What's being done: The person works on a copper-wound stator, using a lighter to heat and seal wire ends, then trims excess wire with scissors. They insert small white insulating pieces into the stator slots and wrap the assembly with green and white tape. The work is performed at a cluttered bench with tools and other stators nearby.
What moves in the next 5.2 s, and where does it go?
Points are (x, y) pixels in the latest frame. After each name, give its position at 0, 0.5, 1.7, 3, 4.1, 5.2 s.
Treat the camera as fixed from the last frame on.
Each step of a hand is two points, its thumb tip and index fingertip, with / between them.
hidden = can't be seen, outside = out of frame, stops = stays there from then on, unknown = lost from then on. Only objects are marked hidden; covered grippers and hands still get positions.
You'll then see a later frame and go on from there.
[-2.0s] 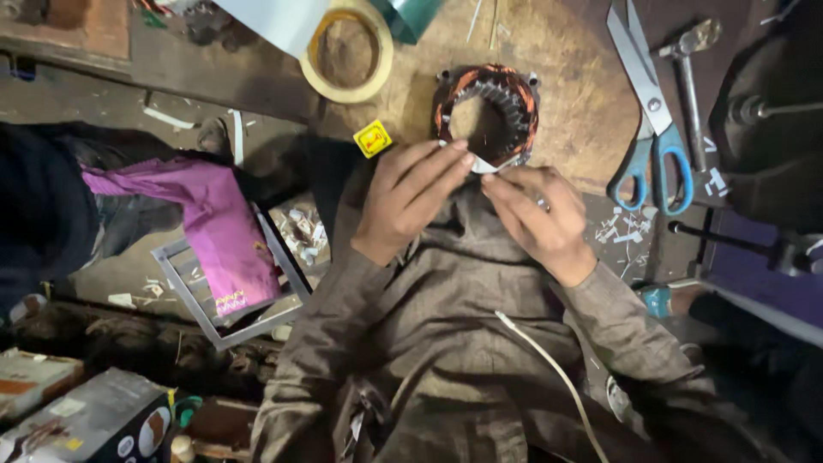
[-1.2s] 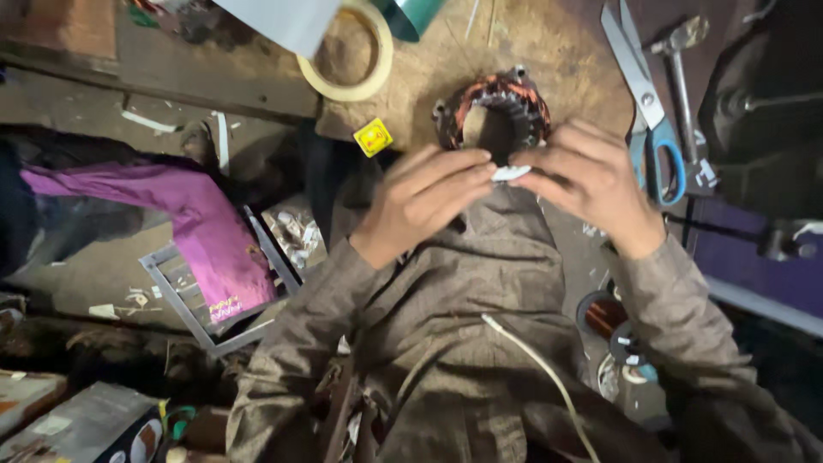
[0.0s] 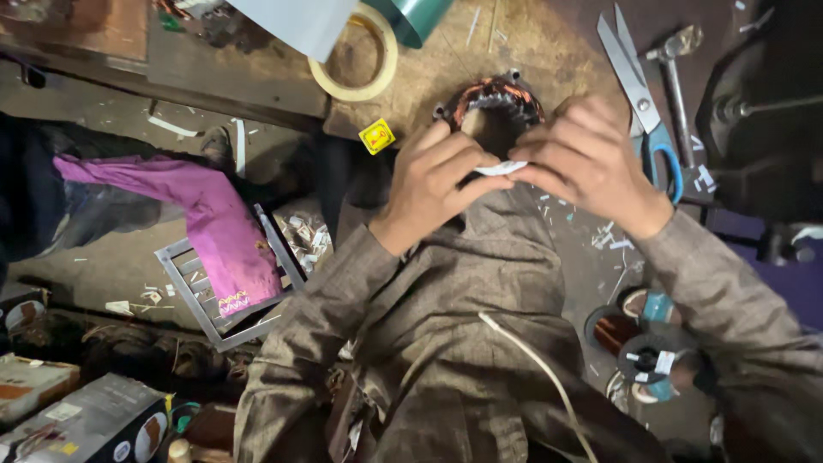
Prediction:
copper-wound stator: (492, 125) (509, 132) (512, 127) (535, 143) (532, 142) (528, 136)
left hand: (507, 189)/(494, 168) (499, 185)/(508, 164) (552, 269)/(562, 265) (543, 201)/(541, 192) (546, 185)/(545, 184) (542, 196)/(543, 185)
right hand: (512, 178)/(519, 151) (544, 184)/(542, 139) (631, 213)/(598, 217) (643, 209)/(650, 212) (569, 211)/(575, 204) (557, 192)/(570, 197)

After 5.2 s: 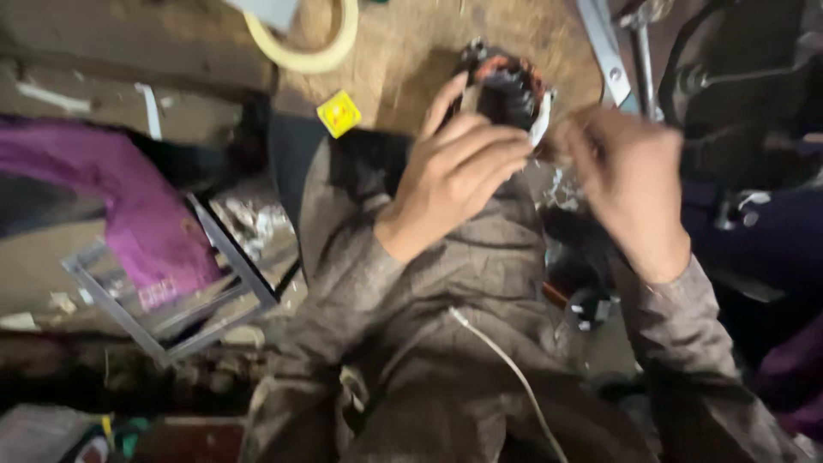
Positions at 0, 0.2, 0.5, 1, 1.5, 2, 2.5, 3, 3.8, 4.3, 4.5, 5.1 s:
copper-wound stator: (499, 100) (500, 101) (499, 100) (489, 107) (489, 107) (486, 100) (480, 112) (477, 108) (488, 115) (484, 101) (496, 99) (498, 104)
left hand: (520, 167)/(521, 156) (516, 167)/(521, 151) (509, 171)/(527, 136) (454, 173)/(420, 148) (534, 293)/(516, 282) (526, 160)/(554, 132) (525, 180)/(548, 161) (515, 176)/(542, 152) (528, 171)/(556, 147) (546, 177)/(558, 154) (526, 184)/(554, 159) (556, 176)/(558, 160)
right hand: (535, 163)/(548, 167) (528, 163)/(541, 160) (547, 177)/(550, 178) (553, 201)/(567, 173) (527, 187)/(501, 194) (580, 194)/(586, 180) (585, 120)/(610, 125) (506, 189)/(514, 180) (539, 154)/(544, 160) (563, 137)/(569, 139) (517, 196)/(523, 192) (597, 165)/(634, 143)

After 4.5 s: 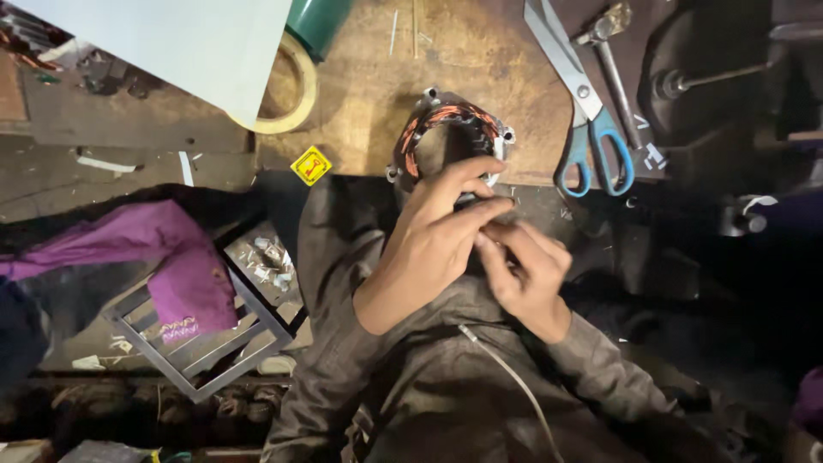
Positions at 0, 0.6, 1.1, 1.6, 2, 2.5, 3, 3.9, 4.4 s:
copper-wound stator: (450, 144) (450, 149) (450, 144) (449, 152) (448, 148) (440, 153) (450, 155) (410, 119) (379, 137)
blue-handled scissors: (585, 102) (579, 116) (556, 247) (586, 218) (562, 103) (536, 112) stops
small yellow matchbox: (310, 165) (310, 165) (310, 165) (310, 165) (310, 165) (310, 165) (310, 165) (300, 180) (410, 270)
left hand: (480, 225)/(501, 200) (507, 215)/(504, 201) (501, 216)/(501, 202) (512, 220)/(500, 210) (505, 224)/(503, 195) (488, 220)/(493, 198) (457, 235)/(436, 211) (323, 186)/(282, 152) (413, 271)/(405, 250)
right hand: (484, 232)/(490, 227) (571, 189)/(603, 165) (524, 280)/(553, 274) (552, 261)/(573, 252) (577, 182)/(596, 165) (516, 201)/(534, 212) (530, 197)/(552, 193) (423, 189)/(502, 103) (408, 280)/(402, 246)

